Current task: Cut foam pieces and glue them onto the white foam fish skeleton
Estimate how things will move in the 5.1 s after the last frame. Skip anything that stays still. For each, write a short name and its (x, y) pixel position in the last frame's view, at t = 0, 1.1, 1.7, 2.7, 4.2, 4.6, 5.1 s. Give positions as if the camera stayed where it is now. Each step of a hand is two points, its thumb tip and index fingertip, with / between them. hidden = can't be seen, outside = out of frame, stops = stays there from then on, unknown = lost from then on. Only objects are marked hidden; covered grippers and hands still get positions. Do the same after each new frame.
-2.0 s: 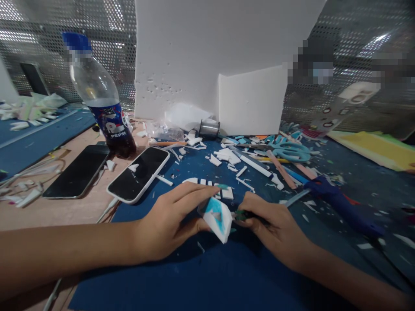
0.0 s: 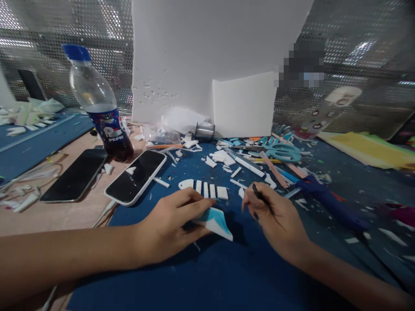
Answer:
white and teal foam tail piece: (216, 223) (208, 212) (212, 203) (224, 223) (222, 222) (223, 225) (203, 205)
green-handled craft knife: (257, 194) (241, 192) (248, 180) (231, 192) (235, 188) (235, 186) (235, 209)
left hand: (208, 223)/(216, 204) (213, 229)/(207, 198) (210, 222)/(208, 178) (218, 254)/(227, 187) (216, 232)/(220, 204) (217, 243)/(225, 206) (215, 226)/(211, 186)
right hand: (249, 194)/(246, 209) (230, 224)/(226, 222) (236, 208)/(232, 210) (227, 221)/(227, 233) (228, 211)/(240, 223) (230, 205)/(235, 220) (247, 206)/(243, 224)

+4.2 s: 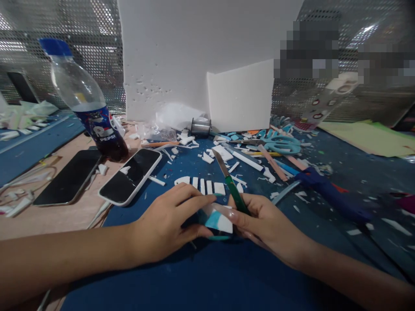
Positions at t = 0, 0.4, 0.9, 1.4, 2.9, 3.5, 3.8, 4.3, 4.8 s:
white and teal foam tail piece: (217, 219) (218, 222) (197, 202) (198, 204) (206, 214) (206, 200) (205, 200) (206, 198) (203, 198)
green-handled craft knife: (230, 183) (229, 181) (231, 205) (224, 206) (221, 218) (222, 208) (223, 210) (223, 211) (230, 208)
left hand: (211, 229)/(215, 201) (213, 240)/(220, 202) (209, 223)/(206, 182) (209, 227)/(205, 185) (210, 241)/(216, 201) (207, 221)/(204, 202) (203, 219)/(205, 197) (203, 219)/(204, 201) (203, 215)/(198, 203)
right hand: (222, 207)/(236, 219) (225, 201)/(231, 216) (242, 201)/(240, 220) (234, 204)/(234, 216) (232, 211)/(236, 223) (231, 207)/(234, 218) (233, 209)/(236, 219) (234, 207)/(240, 221) (238, 201)/(245, 217)

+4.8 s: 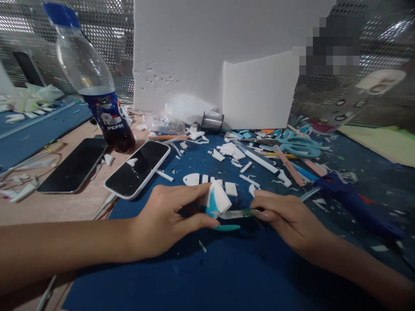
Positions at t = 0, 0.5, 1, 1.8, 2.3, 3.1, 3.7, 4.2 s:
white and teal foam tail piece: (218, 200) (219, 202) (221, 204) stops
left hand: (219, 220)/(212, 205) (223, 228)/(213, 209) (217, 225)/(222, 195) (218, 226)/(220, 195) (220, 226)/(217, 202) (221, 230)/(225, 204) (226, 235)/(229, 208) (220, 232)/(229, 202)
right hand: (258, 207)/(262, 223) (255, 211)/(255, 224) (253, 209)/(260, 226) (257, 212)/(258, 223) (254, 210)/(253, 221) (249, 207)/(247, 218) (251, 210)/(244, 216) (257, 210)/(251, 218)

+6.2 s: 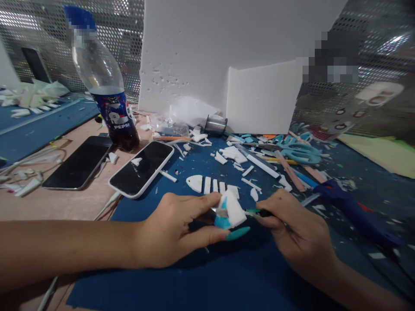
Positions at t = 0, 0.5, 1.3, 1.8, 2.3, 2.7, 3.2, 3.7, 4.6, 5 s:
white and teal foam tail piece: (230, 211) (230, 214) (231, 217) (230, 214) (230, 215) (232, 218) (234, 220) (235, 223) (226, 221) (229, 217)
green-handled craft knife: (252, 212) (250, 214) (250, 213) (254, 212) (251, 212) (250, 212) (250, 212) (252, 213) (272, 185) (267, 189)
left hand: (226, 233)/(230, 203) (229, 237)/(226, 221) (231, 238)/(226, 229) (226, 237)/(234, 213) (230, 238)/(227, 226) (231, 240)/(220, 232) (233, 244)/(225, 231) (236, 249)/(227, 236) (226, 232)/(237, 208) (225, 228)/(230, 199)
right hand: (263, 212)/(259, 220) (261, 214)/(258, 220) (261, 213)/(255, 216) (267, 214)/(262, 217) (261, 212)/(258, 216) (261, 213)/(257, 215) (260, 213)/(256, 214) (263, 214)/(258, 213) (278, 185)/(261, 201) (261, 209)/(247, 210)

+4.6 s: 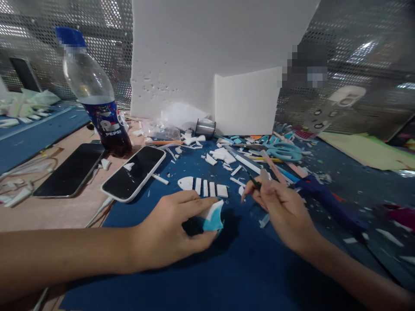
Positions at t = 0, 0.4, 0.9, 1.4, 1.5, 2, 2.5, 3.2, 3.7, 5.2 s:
white and teal foam tail piece: (212, 216) (215, 213) (211, 208) (211, 209) (211, 209) (210, 208) (211, 209) (212, 205) (210, 207) (213, 216)
green-handled craft knife: (253, 181) (248, 185) (242, 197) (234, 199) (234, 200) (235, 201) (234, 201) (234, 203) (233, 204) (233, 211)
left hand: (212, 226)/(222, 204) (212, 223)/(217, 196) (211, 223)/(212, 197) (211, 227)/(212, 197) (211, 227)/(212, 197) (209, 223)/(212, 196) (209, 224)/(213, 197) (209, 216)/(218, 191) (215, 224)/(216, 203) (215, 229)/(221, 215)
right hand: (257, 180)/(245, 196) (242, 203)/(232, 205) (247, 207)/(240, 223) (240, 207)/(246, 224) (240, 206)/(247, 224) (238, 207)/(249, 224) (238, 207)/(246, 225) (240, 209)/(241, 223) (240, 207)/(242, 223) (238, 211)/(242, 227)

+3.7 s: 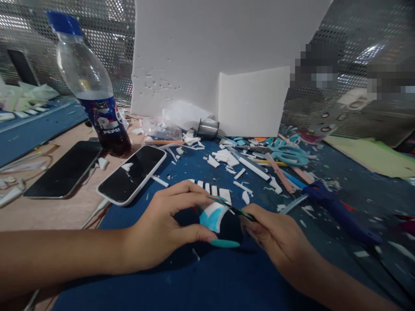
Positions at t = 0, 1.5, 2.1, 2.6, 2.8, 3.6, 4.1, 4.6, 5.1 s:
white and teal foam tail piece: (213, 216) (217, 226) (218, 216) (217, 215) (215, 213) (218, 216) (221, 217) (213, 209) (212, 210)
green-handled craft knife: (237, 212) (237, 220) (240, 210) (239, 212) (239, 211) (240, 214) (240, 216) (225, 219) (224, 221)
left hand: (219, 236)/(219, 212) (218, 242)/(225, 225) (214, 232)/(221, 210) (213, 225)/(221, 218) (213, 224)/(220, 218) (212, 226)/(218, 227) (218, 230)/(224, 218) (219, 225)/(217, 214) (206, 218)/(208, 221)
right hand: (245, 216)/(247, 233) (242, 220)/(246, 238) (244, 216)/(250, 235) (246, 216)/(254, 236) (246, 217)/(252, 236) (244, 219)/(249, 236) (241, 219)/(241, 232) (244, 221)/(231, 225) (243, 222)/(234, 233)

